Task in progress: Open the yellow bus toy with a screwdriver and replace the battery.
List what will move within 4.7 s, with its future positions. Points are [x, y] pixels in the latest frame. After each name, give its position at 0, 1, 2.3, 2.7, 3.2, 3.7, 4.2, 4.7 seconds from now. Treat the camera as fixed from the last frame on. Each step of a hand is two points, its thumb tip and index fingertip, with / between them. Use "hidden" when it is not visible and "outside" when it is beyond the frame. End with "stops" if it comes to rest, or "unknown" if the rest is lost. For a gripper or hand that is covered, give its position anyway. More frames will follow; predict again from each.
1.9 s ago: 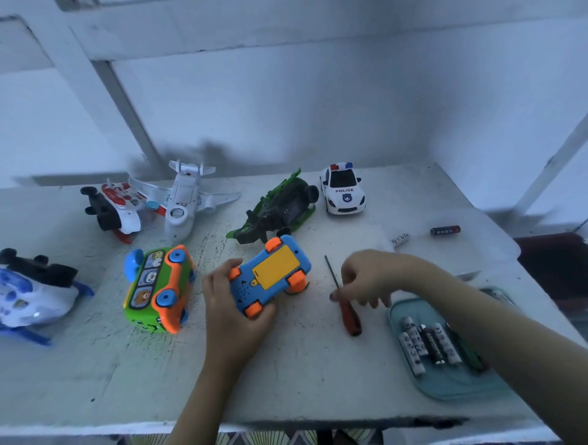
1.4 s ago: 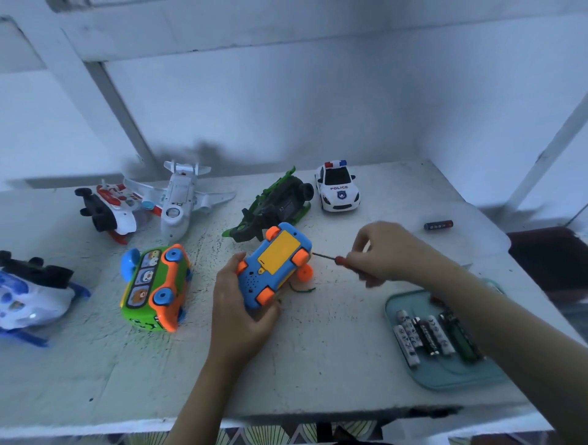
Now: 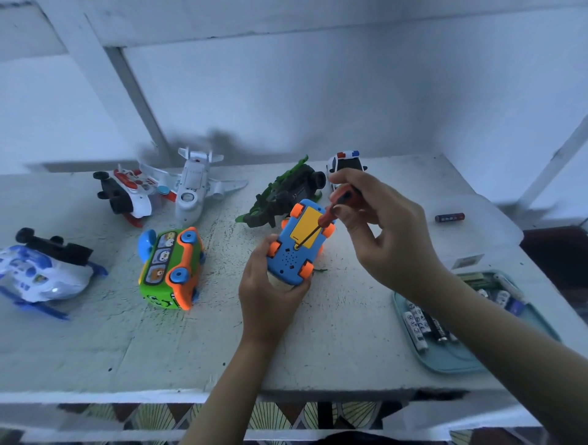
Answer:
red-handled screwdriver: [326, 218] [312, 223] [303, 216] stops
right hand: [339, 203]/[333, 177] [312, 201]/[314, 187] [307, 187]/[294, 161] [302, 194]/[300, 183] [289, 195]/[288, 177] [317, 188]/[301, 169] [303, 192]/[295, 173] [296, 199]/[302, 168]

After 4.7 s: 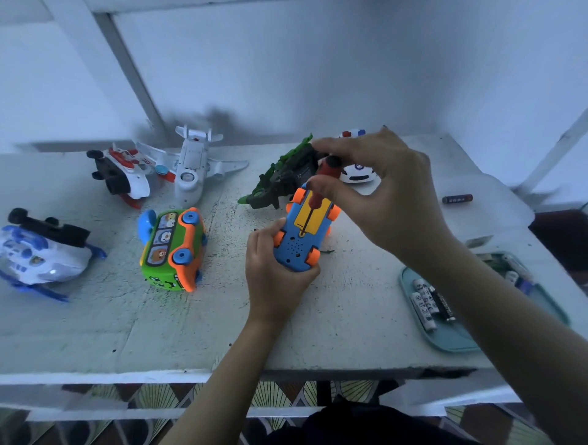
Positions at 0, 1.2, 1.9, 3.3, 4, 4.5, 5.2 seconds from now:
red-handled screwdriver: [318, 195] [321, 196] [324, 204] [324, 206] [331, 202] [327, 203] [307, 205]
yellow battery cover: [312, 214] [315, 213] [316, 215] [304, 212] [302, 211] [298, 211] [296, 210]
left hand: [316, 254]/[284, 223] [316, 255]/[286, 223] [319, 257]/[286, 222] [314, 255]/[278, 228] stops
right hand: [308, 172]/[313, 140] [325, 170]/[298, 143] [326, 184]/[317, 158] [328, 184]/[320, 159] [347, 180]/[337, 161] [331, 178]/[343, 159] [294, 195]/[290, 163]

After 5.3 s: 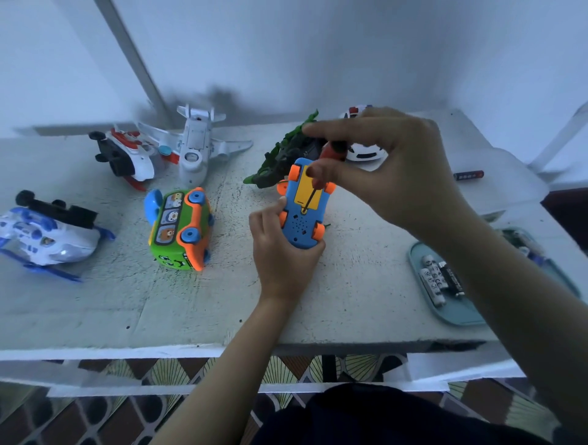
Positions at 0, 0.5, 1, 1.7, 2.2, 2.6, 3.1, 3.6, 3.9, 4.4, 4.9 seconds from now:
red-handled screwdriver: [321, 177] [327, 176] [323, 167] [372, 194] [375, 210] [365, 205] [367, 210] [368, 212] [364, 211] [367, 212] [361, 210]
left hand: [320, 235]/[284, 206] [319, 233]/[283, 205] [312, 232]/[276, 207] [314, 229]/[290, 196] [316, 233]/[292, 201] [311, 227]/[283, 200] [310, 230]/[286, 199] [313, 229]/[293, 200] stops
right hand: [309, 162]/[309, 124] [328, 150]/[321, 132] [335, 146]/[314, 135] [379, 195]/[371, 191] [363, 207]/[375, 233] [353, 205]/[368, 217] [356, 215]/[368, 220] [351, 214]/[365, 229] [359, 214]/[384, 219] [343, 218]/[374, 236] [344, 210]/[373, 227]

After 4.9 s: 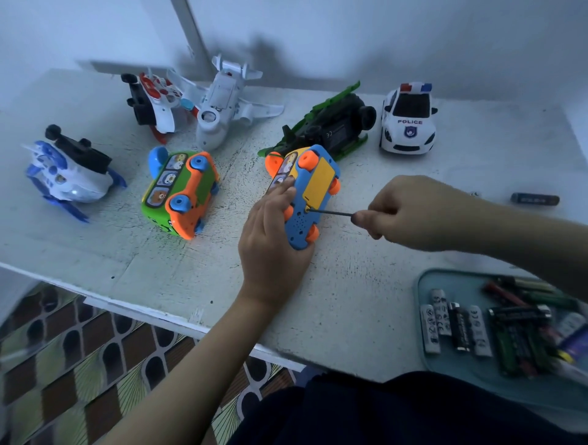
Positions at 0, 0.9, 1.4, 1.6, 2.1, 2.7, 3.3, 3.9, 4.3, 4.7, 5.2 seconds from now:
right hand: [347, 214]/[379, 241] [356, 199]/[371, 254] [350, 214]/[366, 226] [367, 225]/[386, 223] [348, 207]/[366, 254] [348, 219]/[374, 237] [347, 225]/[387, 249] [352, 213]/[371, 233] [337, 208]/[353, 202] [348, 218]/[362, 240] [364, 220]/[374, 213]

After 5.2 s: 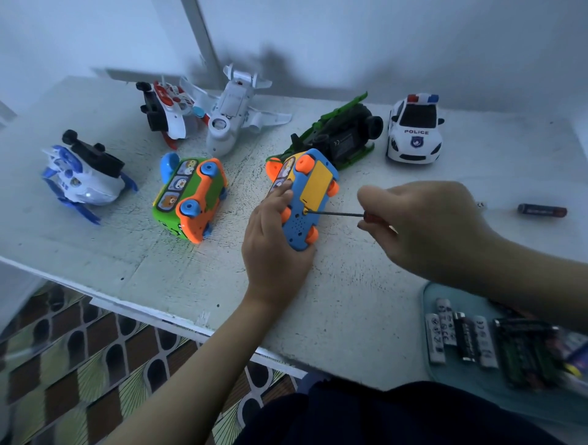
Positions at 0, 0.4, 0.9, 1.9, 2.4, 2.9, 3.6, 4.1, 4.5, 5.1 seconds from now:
yellow and blue toy bus: [302, 196] [307, 198] [308, 198] [308, 198] [309, 198] [311, 200] [308, 198] [308, 197] [316, 198] [323, 194]
red-handled screwdriver: [371, 217] [381, 226] [378, 228] [375, 237] [380, 235] [386, 230] [381, 228] [380, 249] [380, 264] [357, 280]
yellow battery cover: [316, 185] [321, 188] [326, 190] [322, 188] [324, 188] [326, 190] [322, 187] [328, 190] [336, 192] [348, 192]
left hand: [311, 229]/[290, 194] [314, 231]/[293, 195] [317, 232]/[301, 199] [317, 230]/[294, 196] [317, 231]/[297, 197] [318, 231]/[301, 197] [318, 231]/[296, 195] [318, 233]/[306, 197] [324, 232]/[314, 196] [322, 222]/[332, 189]
right hand: [370, 228]/[380, 221] [351, 235]/[388, 256] [358, 223]/[382, 246] [357, 239]/[365, 255] [373, 229]/[374, 249] [378, 234]/[366, 243] [366, 222]/[408, 245] [368, 240]/[383, 266] [372, 256]/[385, 280] [341, 273]/[354, 293]

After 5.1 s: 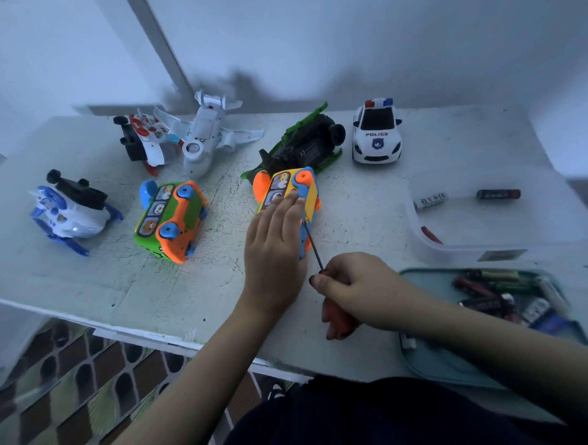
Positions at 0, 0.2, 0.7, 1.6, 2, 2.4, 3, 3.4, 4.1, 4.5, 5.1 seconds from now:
yellow and blue toy bus: [288, 204] [294, 200] [295, 196] [293, 200] [307, 192] [304, 192] [288, 203] [284, 200] [284, 199] [315, 188] [420, 141]
red-handled screwdriver: [326, 280] [327, 279] [327, 262] [349, 263] [354, 272] [350, 268] [344, 264] [342, 259] [343, 254] [389, 199] [514, 141]
yellow battery cover: [311, 199] hidden hidden hidden hidden hidden [316, 196] [336, 195] [369, 192] [369, 192] hidden
left hand: [292, 230]/[295, 198] [308, 217]/[310, 199] [304, 228]/[313, 183] [295, 236]/[308, 197] [314, 220]/[321, 209] [315, 215]/[318, 199] [288, 238]/[293, 186] [290, 234]/[299, 193] [293, 234]/[303, 189] [330, 217]/[308, 164] [423, 181]/[404, 107]
right hand: [310, 275]/[325, 293] [310, 267]/[318, 288] [311, 245]/[312, 271] [330, 249]/[338, 272] [339, 254]/[344, 274] [336, 254]/[339, 274] [325, 252]/[337, 274] [322, 247]/[332, 269] [328, 237]/[328, 260] [381, 192]/[376, 219] [504, 132]/[494, 158]

